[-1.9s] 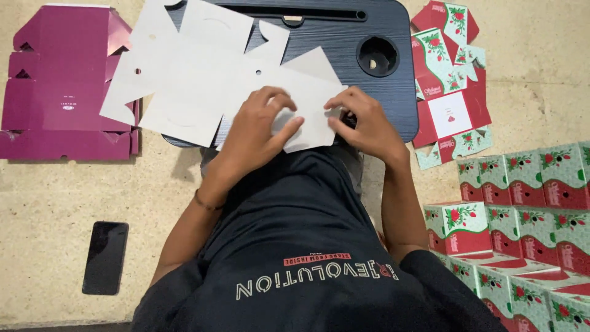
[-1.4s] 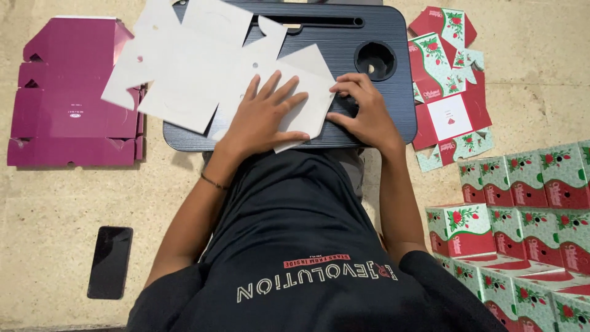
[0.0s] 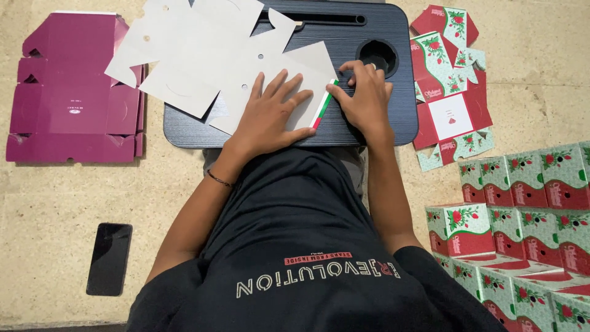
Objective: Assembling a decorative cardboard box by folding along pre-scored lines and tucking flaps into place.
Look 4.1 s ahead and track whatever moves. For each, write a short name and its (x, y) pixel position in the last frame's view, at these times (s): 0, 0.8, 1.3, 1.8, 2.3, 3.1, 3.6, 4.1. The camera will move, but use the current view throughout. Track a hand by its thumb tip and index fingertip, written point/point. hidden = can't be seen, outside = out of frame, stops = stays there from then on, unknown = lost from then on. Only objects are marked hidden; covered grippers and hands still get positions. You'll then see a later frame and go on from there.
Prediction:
left hand: (314, 132)/(311, 92) (307, 131)/(307, 103) (292, 114)/(305, 98) (291, 114)/(304, 98) (291, 115)/(305, 98) (294, 114)/(305, 98) (315, 118)/(303, 116) (316, 125)/(324, 105)
right hand: (327, 87)/(342, 71) (326, 89)/(333, 70) (304, 133)/(316, 80) (323, 90)/(334, 67) (330, 84)/(334, 63) (327, 88)/(334, 66) (329, 89)/(329, 73) (333, 85)/(338, 93)

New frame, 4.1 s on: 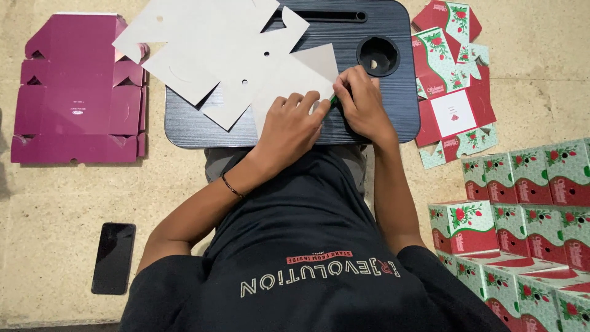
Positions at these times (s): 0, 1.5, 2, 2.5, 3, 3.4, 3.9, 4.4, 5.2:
red and green floral cardboard box blank: (229, 57) (265, 82) (263, 83) (263, 83) (262, 83) (263, 82) (263, 83) (264, 83) (267, 62)
left hand: (316, 123)/(325, 104) (289, 101)/(279, 69) (291, 109)/(280, 69) (290, 109)/(280, 69) (290, 109)/(280, 69) (290, 109)/(279, 69) (291, 110)/(281, 72) (299, 129)/(286, 75) (291, 117)/(290, 85)
right hand: (333, 84)/(339, 91) (312, 110)/(328, 91) (329, 89)/(343, 84) (305, 116)/(325, 108) (297, 130)/(315, 123) (328, 91)/(342, 97) (333, 87)/(348, 92) (310, 114)/(329, 109) (335, 85)/(348, 63)

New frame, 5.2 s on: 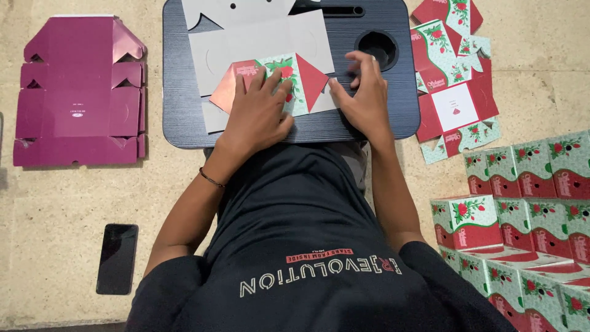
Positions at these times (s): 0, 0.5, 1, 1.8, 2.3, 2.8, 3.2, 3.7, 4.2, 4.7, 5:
red and green floral cardboard box blank: (263, 60) (270, 61) (292, 54) (265, 78) (261, 76) (262, 77) (260, 75) (263, 78) (275, 83) stops
left hand: (288, 115)/(287, 83) (300, 145)/(296, 96) (282, 88)/(289, 78) (280, 109)/(274, 80) (271, 96)/(273, 77) (288, 111)/(282, 82) (270, 97)/(277, 76) (276, 108)/(284, 96) (281, 117)/(294, 104) (284, 114)/(285, 85) (282, 114)/(283, 87)
right hand: (331, 81)/(344, 59) (324, 69)/(340, 86) (343, 66)/(341, 92) (322, 115)/(309, 88) (292, 110)/(293, 80) (292, 118)/(290, 97) (286, 127)/(285, 105) (284, 122)/(281, 114) (323, 100)/(337, 93) (285, 129)/(301, 75) (325, 94)/(343, 58)

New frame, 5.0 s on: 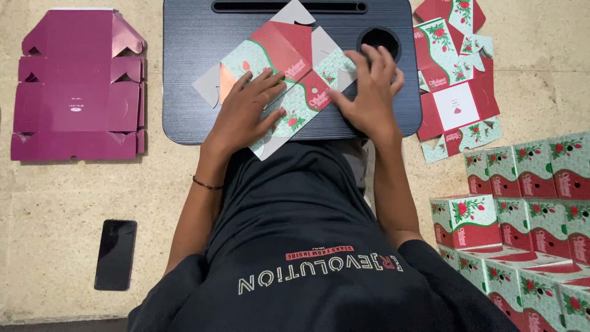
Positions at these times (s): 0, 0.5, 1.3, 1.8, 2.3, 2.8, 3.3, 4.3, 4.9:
red and green floral cardboard box blank: (277, 80) (277, 81) (277, 81) (277, 79) (277, 80) (265, 56) (281, 51) (285, 63) (276, 73)
left hand: (284, 112)/(286, 84) (285, 111)/(286, 86) (284, 110)/(287, 86) (280, 104)/(281, 82) (260, 72)/(257, 86) (141, 0)/(154, 13) (180, 51)/(177, 29) (236, 72)/(232, 51) (236, 52)/(239, 32)
right hand: (328, 92)/(346, 56) (303, 111)/(316, 68) (303, 113)/(318, 67) (286, 132)/(292, 88) (315, 92)/(328, 70) (295, 120)/(313, 65) (364, 62)/(368, 55) (288, 126)/(285, 108) (301, 115)/(311, 113)

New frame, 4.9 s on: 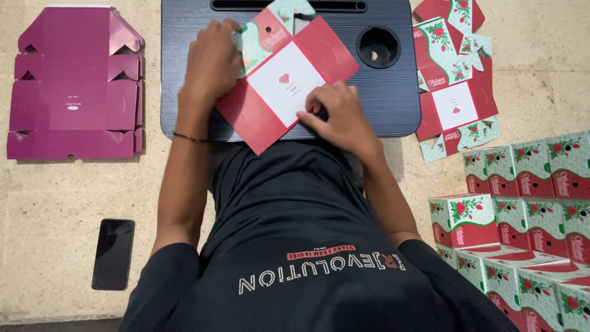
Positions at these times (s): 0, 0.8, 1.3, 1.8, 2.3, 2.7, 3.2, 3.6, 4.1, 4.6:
red and green floral cardboard box blank: (275, 72) (277, 77) (275, 77) (275, 77) (276, 78) (274, 76) (276, 76) (273, 74) (230, 73) (288, 64)
left hand: (235, 50)/(238, 30) (285, 89)/(254, 41) (286, 89)/(253, 41) (285, 89)/(254, 42) (285, 88)/(254, 44) (285, 88)/(255, 45) (283, 88)/(255, 46) (235, 77)/(226, 35) (245, 39)/(258, 30) (340, 52)/(341, 1)
right hand: (300, 114)/(310, 112) (285, 122)/(305, 117) (328, 96)/(346, 96) (295, 116)/(316, 109) (302, 109)/(321, 107) (309, 103)/(327, 99) (279, 131)/(297, 122) (327, 87)/(340, 88) (290, 111)/(304, 71) (335, 74)/(335, 79)

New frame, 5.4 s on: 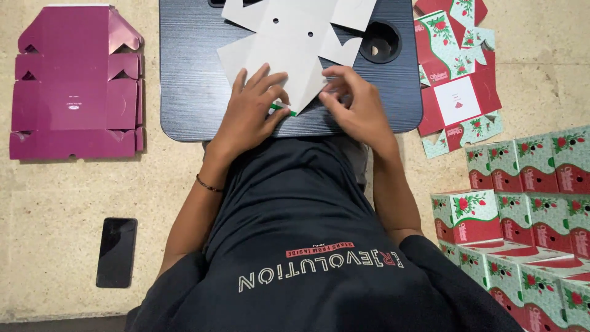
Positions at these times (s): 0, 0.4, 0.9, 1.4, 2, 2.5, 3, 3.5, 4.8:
red and green floral cardboard box blank: (295, 39) (299, 41) (298, 41) (308, 44) (319, 43) (325, 48) (324, 50) (324, 57) (322, 57)
left hand: (289, 111)/(285, 107) (287, 123)/(277, 121) (291, 124)/(280, 121) (280, 119)/(283, 120) (279, 112)/(276, 119) (285, 117)/(289, 108) (288, 117)/(288, 111) (281, 128)/(302, 98) (284, 108)/(289, 89)
right hand: (324, 95)/(322, 72) (292, 109)/(292, 95) (305, 80)/(318, 60) (312, 78)/(328, 53) (334, 90)/(350, 62) (350, 101)/(344, 84) (312, 90)/(323, 86) (324, 88)/(338, 67) (315, 91)/(328, 66)

